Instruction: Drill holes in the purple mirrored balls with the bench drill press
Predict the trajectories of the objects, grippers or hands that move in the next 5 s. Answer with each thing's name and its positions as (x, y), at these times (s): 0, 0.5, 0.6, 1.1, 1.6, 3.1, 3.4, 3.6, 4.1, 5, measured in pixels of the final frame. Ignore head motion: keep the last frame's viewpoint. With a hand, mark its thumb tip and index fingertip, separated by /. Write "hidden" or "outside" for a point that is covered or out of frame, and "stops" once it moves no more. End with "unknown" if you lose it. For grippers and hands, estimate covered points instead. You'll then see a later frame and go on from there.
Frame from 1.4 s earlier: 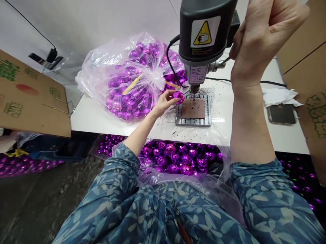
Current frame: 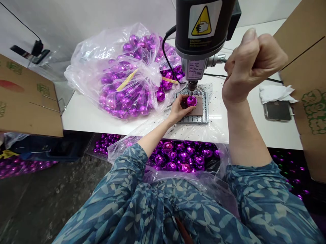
drill press feed lever: (224, 60) (223, 64) (223, 64) (228, 50) (230, 47) hidden (229, 50) (227, 55) (224, 62) (224, 60)
purple mirrored ball: (160, 96) (160, 96) (160, 96) (160, 96) hidden (191, 101) stops
left hand: (195, 107)/(189, 97) (195, 107)/(189, 97) (196, 107)/(189, 97) (195, 106)/(189, 97) (167, 101)/(172, 98) (191, 107)/(189, 95) (193, 109)/(191, 96) stops
right hand: (256, 27)/(242, 67) (237, 63)/(238, 83) (232, 70)/(233, 89) outside/(262, 6) outside unknown

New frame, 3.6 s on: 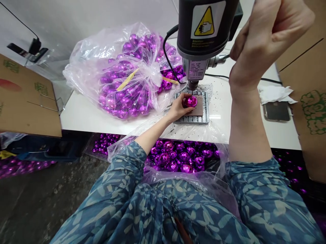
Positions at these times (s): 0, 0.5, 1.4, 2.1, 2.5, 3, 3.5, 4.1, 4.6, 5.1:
drill press feed lever: (229, 56) (225, 63) (225, 61) (231, 51) (230, 51) (230, 52) (230, 52) (226, 61) (224, 65) (228, 56)
purple mirrored ball: hidden hidden hidden hidden (170, 83) (184, 96) (192, 101) stops
left hand: (193, 109)/(191, 96) (194, 109)/(191, 97) (194, 108)/(192, 96) (170, 92)/(174, 91) (173, 88)/(170, 79) (184, 96)/(181, 92) (193, 107)/(190, 96) stops
right hand: outside/(258, 39) (247, 50)/(241, 78) (248, 25)/(240, 70) outside/(263, 9) outside/(259, 20) outside/(263, 6) outside/(262, 12) (257, 36)/(244, 73) (240, 66)/(237, 86) outside/(259, 38)

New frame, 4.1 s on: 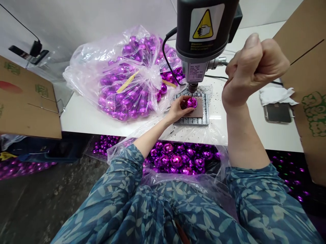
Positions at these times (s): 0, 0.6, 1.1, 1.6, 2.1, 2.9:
drill press feed lever: (225, 64) (224, 67) (227, 58) (230, 52) stops
purple mirrored ball: hidden hidden hidden hidden (169, 87) (183, 99)
left hand: (194, 109)/(191, 98) (194, 109)/(191, 98) (194, 108)/(190, 98) (177, 133)/(174, 131) (172, 85)/(170, 82) (185, 101)/(178, 95)
right hand: (256, 39)/(243, 75) (239, 68)/(236, 88) outside/(258, 40) outside/(270, 0) outside/(261, 11) outside/(269, 6)

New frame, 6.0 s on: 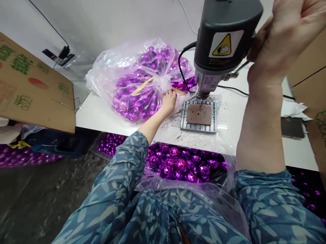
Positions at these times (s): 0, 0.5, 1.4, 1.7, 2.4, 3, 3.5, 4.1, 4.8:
drill press feed lever: (244, 64) (244, 65) (242, 67) (240, 74) (237, 80) (241, 71) (244, 66) (244, 67) (242, 68)
purple mirrored ball: (181, 103) (189, 108) (200, 111) (200, 110) (200, 110) (200, 111) hidden hidden hidden
purple mirrored ball: hidden hidden hidden hidden hidden hidden hidden (179, 87) (195, 108)
left hand: (173, 101)/(176, 96) (190, 106)/(186, 102) (203, 116)/(198, 106) (203, 116)/(198, 107) (203, 116)/(199, 106) (203, 115)/(198, 107) (186, 111)/(181, 116) (182, 86)/(180, 83) (198, 113)/(194, 103)
right hand: outside/(281, 23) outside/(280, 26) outside/(279, 31) (278, 22)/(265, 66) (252, 82)/(248, 100) (274, 12)/(274, 49) outside/(281, 30) outside/(280, 38) outside/(277, 35)

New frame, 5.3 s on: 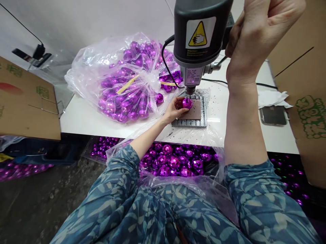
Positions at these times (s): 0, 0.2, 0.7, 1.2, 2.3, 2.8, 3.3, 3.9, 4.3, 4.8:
drill press feed lever: (224, 59) (224, 59) (224, 59) (221, 66) (219, 67) (226, 56) (225, 56) (225, 57) (224, 58) (219, 68)
purple mirrored ball: (159, 98) (159, 98) (159, 98) (159, 98) (159, 98) (159, 98) (163, 95) (184, 102) (190, 105) (190, 105)
left hand: (189, 109)/(185, 99) (188, 108)/(185, 98) (192, 113)/(188, 101) (193, 110)/(188, 102) (193, 110)/(188, 102) (172, 141)/(170, 136) (166, 98)/(167, 93) (185, 103)/(180, 96) (191, 110)/(187, 100) (192, 111)/(188, 101)
right hand: outside/(253, 20) outside/(253, 20) outside/(254, 22) (254, 16)/(241, 61) (238, 45)/(234, 79) outside/(262, 6) outside/(256, 13) outside/(257, 13) outside/(256, 13) (247, 36)/(238, 75)

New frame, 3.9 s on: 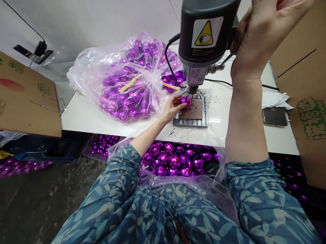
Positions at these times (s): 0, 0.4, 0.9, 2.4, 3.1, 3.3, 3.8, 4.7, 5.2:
drill press feed lever: (229, 58) (228, 58) (223, 68) (228, 59) (228, 59) (229, 59) (227, 61) (222, 69) (222, 71)
purple mirrored ball: (186, 102) (191, 105) (192, 105) hidden hidden hidden hidden hidden hidden
purple mirrored ball: hidden hidden hidden hidden (172, 92) (175, 94) (189, 103) (192, 105) (192, 104)
left hand: (187, 103)/(182, 96) (193, 110)/(189, 100) (194, 111)/(190, 101) (174, 108)/(174, 109) (173, 91)/(170, 87) (176, 91)/(173, 90) (190, 106)/(185, 99) (193, 111)/(189, 101) (193, 111)/(189, 101)
right hand: outside/(262, 15) outside/(261, 14) (254, 37)/(242, 76) outside/(261, 21) outside/(259, 25) outside/(260, 25) outside/(259, 23) (248, 53)/(239, 81) (233, 77)/(228, 95)

